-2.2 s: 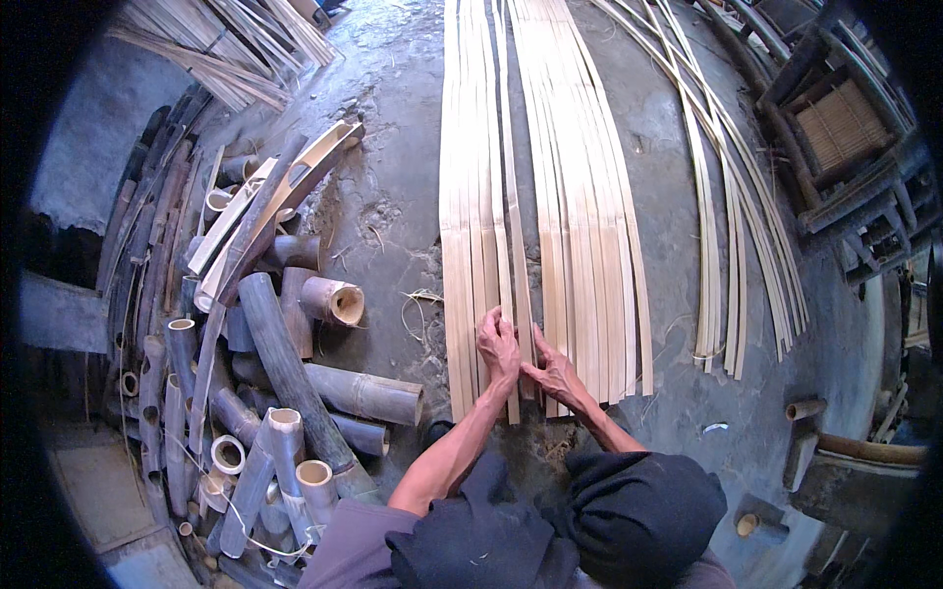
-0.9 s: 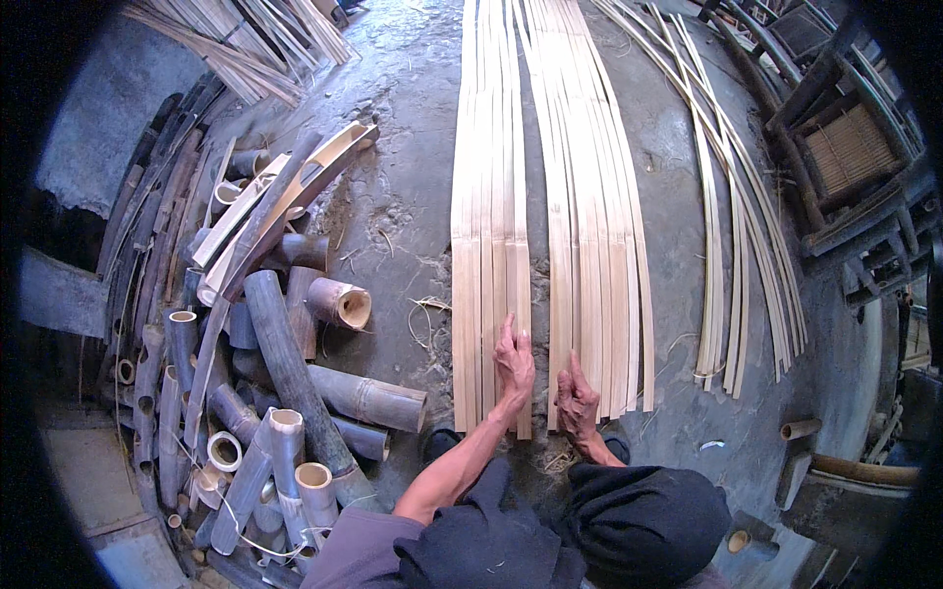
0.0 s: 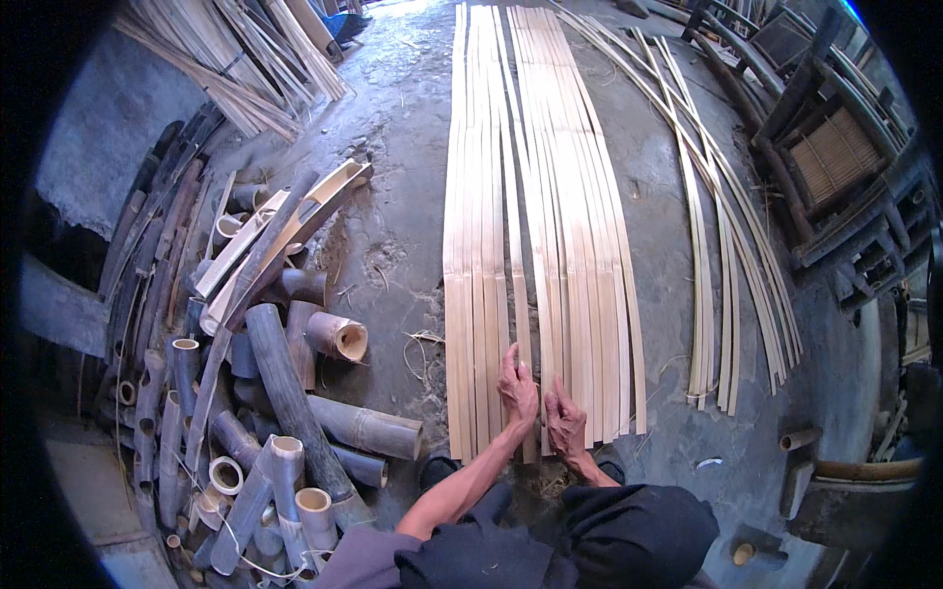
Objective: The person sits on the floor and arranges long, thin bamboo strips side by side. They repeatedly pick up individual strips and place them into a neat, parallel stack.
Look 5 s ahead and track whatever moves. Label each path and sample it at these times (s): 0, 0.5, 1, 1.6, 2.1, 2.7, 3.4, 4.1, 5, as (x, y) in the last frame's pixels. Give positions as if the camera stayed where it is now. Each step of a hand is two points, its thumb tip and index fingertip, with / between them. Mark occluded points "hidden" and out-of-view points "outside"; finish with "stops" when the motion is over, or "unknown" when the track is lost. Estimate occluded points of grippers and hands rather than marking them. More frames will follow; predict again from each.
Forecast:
left hand: (522, 365)/(509, 345) (523, 379)/(518, 353) (538, 352)/(542, 352) (542, 354)/(537, 331) (544, 357)/(522, 325) (539, 360)/(521, 326) (541, 366)/(524, 332) (519, 363)/(501, 335) (530, 349)/(517, 327)
right hand: (548, 394)/(558, 373) (550, 401)/(555, 384) (539, 407)/(546, 387) (536, 413)/(549, 387) (534, 416)/(543, 389) (529, 422)/(542, 390) (533, 423)/(539, 390) (516, 419)/(523, 403) (532, 416)/(532, 409)

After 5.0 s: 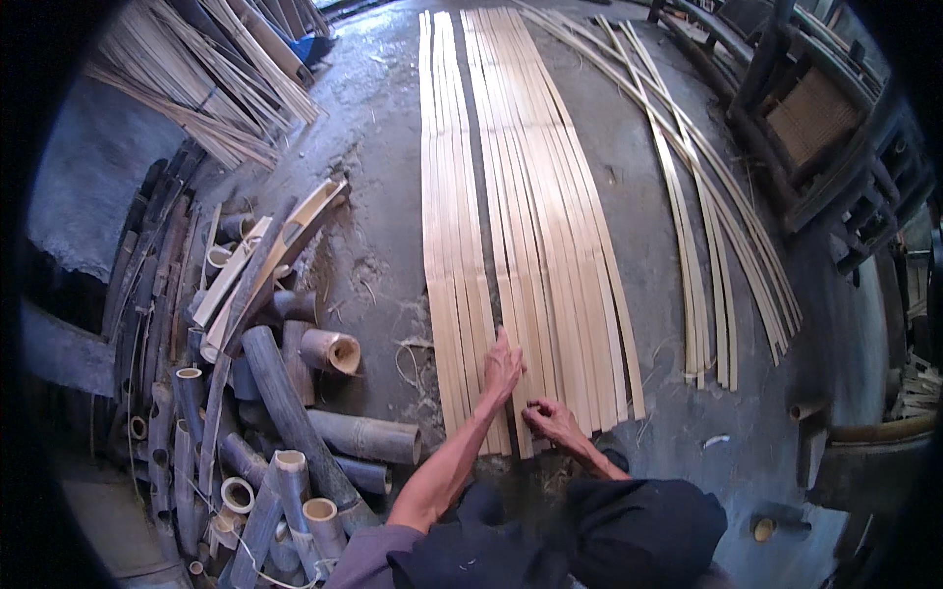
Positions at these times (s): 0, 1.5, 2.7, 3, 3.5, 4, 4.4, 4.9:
long thin bamboo strip: (497, 239) (504, 255) (500, 245) (499, 244) (485, 249) (487, 247) (467, 245) (467, 245)
long thin bamboo strip: (508, 236) (508, 236) (508, 236) (508, 236) (508, 236) (508, 236) (504, 243) (488, 247)
left hand: (516, 345)/(502, 325) (525, 357)/(503, 322) (543, 327)/(532, 291) (525, 325)/(508, 291) (506, 346)/(489, 314) (509, 344)/(485, 316) (502, 343)/(488, 318) (495, 343)/(485, 318)
right hand: (526, 411)/(527, 404) (527, 408)/(537, 379) (523, 414)/(532, 383) (524, 415)/(523, 385) (517, 417)/(527, 385) (509, 420)/(517, 399) (532, 408)/(542, 385) (512, 406)/(520, 376)

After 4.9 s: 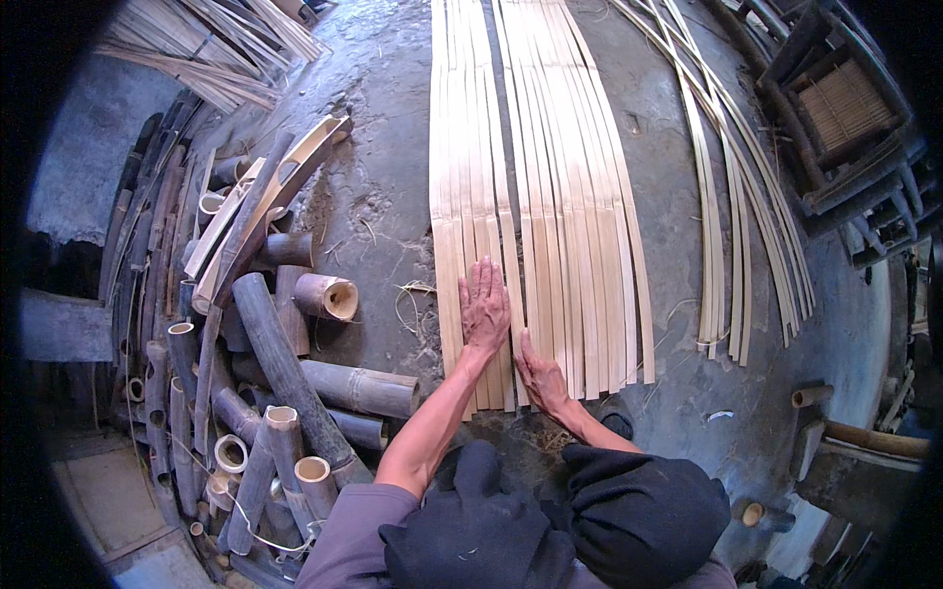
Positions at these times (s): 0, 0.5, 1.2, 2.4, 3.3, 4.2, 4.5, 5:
long thin bamboo strip: (502, 187) (502, 177) (484, 180) (452, 184) (449, 139) (477, 138) (472, 184) (493, 213)
long thin bamboo strip: (526, 187) (526, 187) (506, 181) (487, 191) (457, 139) (476, 145) (481, 189) (545, 218)
left hand: (503, 291)/(494, 264) (503, 292)/(495, 267) (507, 279)/(503, 283) (469, 268)/(464, 278) (509, 264)/(509, 270) (522, 283)/(521, 285) (519, 301)/(525, 310) (513, 300)/(505, 281)
right hand: (517, 360)/(527, 328) (513, 370)/(533, 326) (529, 360)/(551, 321) (512, 358)/(517, 325) (531, 347)/(526, 329) (528, 357)/(524, 365) (528, 350)/(523, 361) (550, 345)/(541, 351)

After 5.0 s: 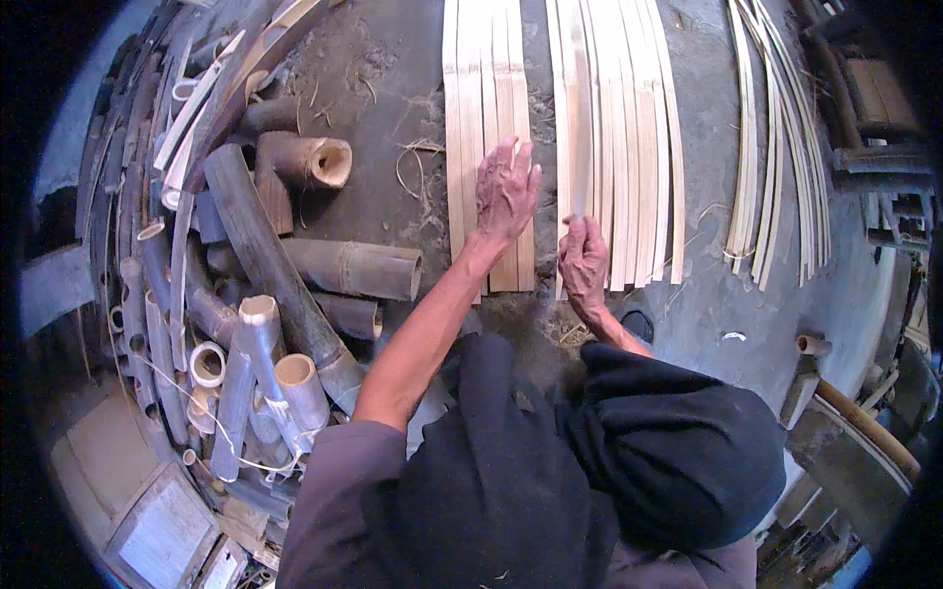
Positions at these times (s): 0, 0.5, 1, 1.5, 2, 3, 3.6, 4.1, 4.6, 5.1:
long thin bamboo strip: (581, 81) (557, 80) (535, 92) (532, 94) (532, 94) (527, 74) stops
right hand: (577, 222)/(563, 229) (553, 215)/(560, 192) (535, 217)/(546, 186) (530, 213)/(542, 182) (533, 213)/(544, 180) (558, 222)/(578, 186) (544, 212)/(562, 178) (545, 212)/(562, 181) (555, 208)/(574, 183) (554, 215)/(574, 182)

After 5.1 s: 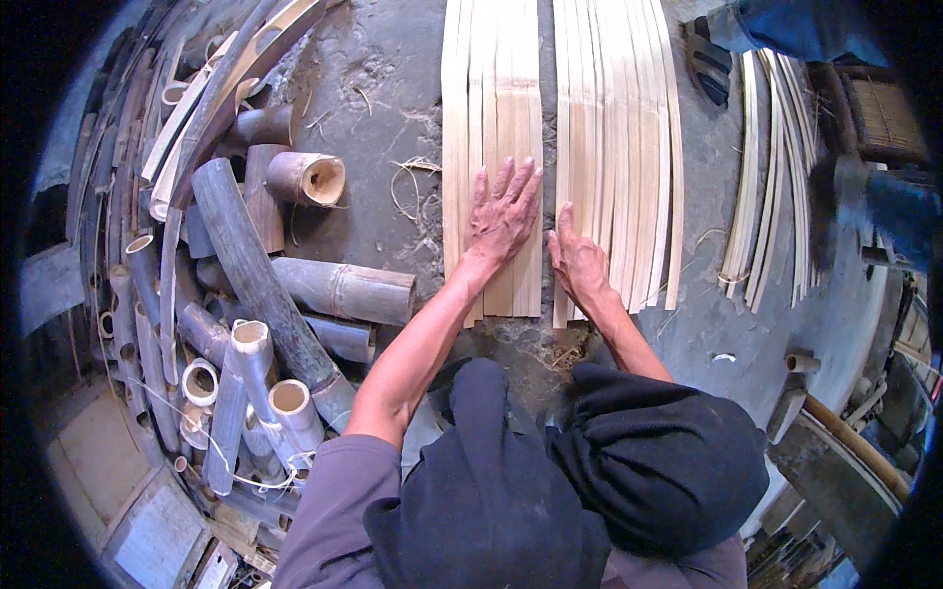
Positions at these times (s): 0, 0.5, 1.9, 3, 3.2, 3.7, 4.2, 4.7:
long thin bamboo strip: (563, 96) (558, 87) (553, 63) stops
left hand: (531, 206)/(539, 171) (528, 205)/(536, 171) (545, 195)/(539, 162) (556, 184)/(550, 152) (558, 182)/(548, 147) (561, 193)/(547, 153) (554, 194)/(540, 156) (558, 200)/(534, 155)
right hand: (552, 238)/(574, 205) (554, 238)/(569, 201) (544, 289)/(559, 254) (542, 289)/(562, 248) (544, 286)/(565, 247) (539, 290)/(558, 252) (535, 291)/(552, 260) (543, 287)/(559, 254)

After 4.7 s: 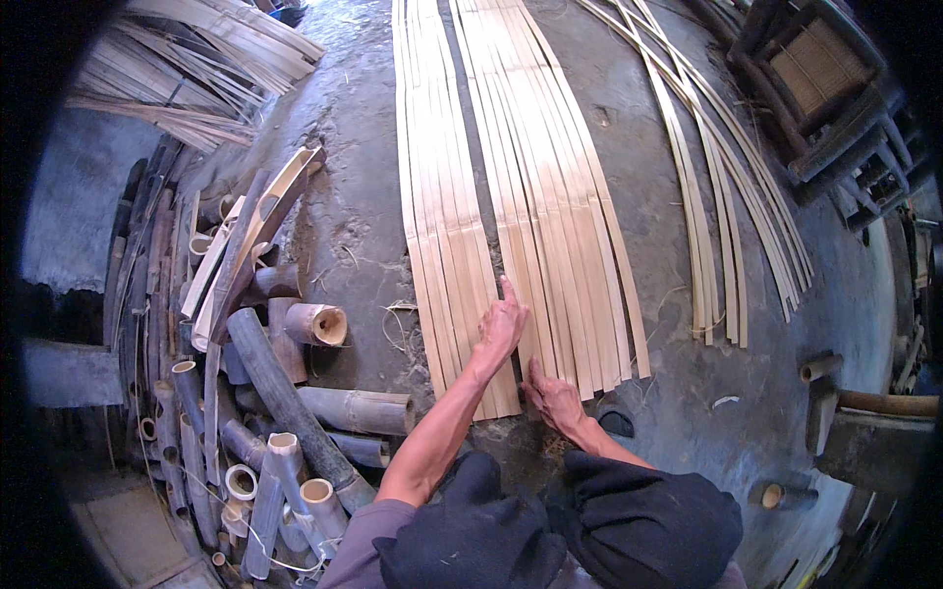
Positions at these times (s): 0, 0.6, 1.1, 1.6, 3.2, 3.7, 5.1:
long thin bamboo strip: (473, 191) (473, 191) (473, 191) (473, 191) (494, 201) (510, 188) (498, 194)
long thin bamboo strip: (495, 191) (499, 198) (496, 202) (457, 187) (451, 203) stops
left hand: (526, 309)/(497, 276) (528, 315)/(500, 281) (522, 317)/(497, 286) (478, 290)/(475, 285) (463, 298)/(468, 309) (462, 292)/(468, 302) (528, 306)/(509, 288)
right hand: (528, 388)/(535, 356) (544, 378)/(548, 353) (540, 383)/(550, 350) (537, 384)/(536, 346) (521, 376)/(539, 340) (534, 375)/(549, 341) (624, 326)/(637, 306)

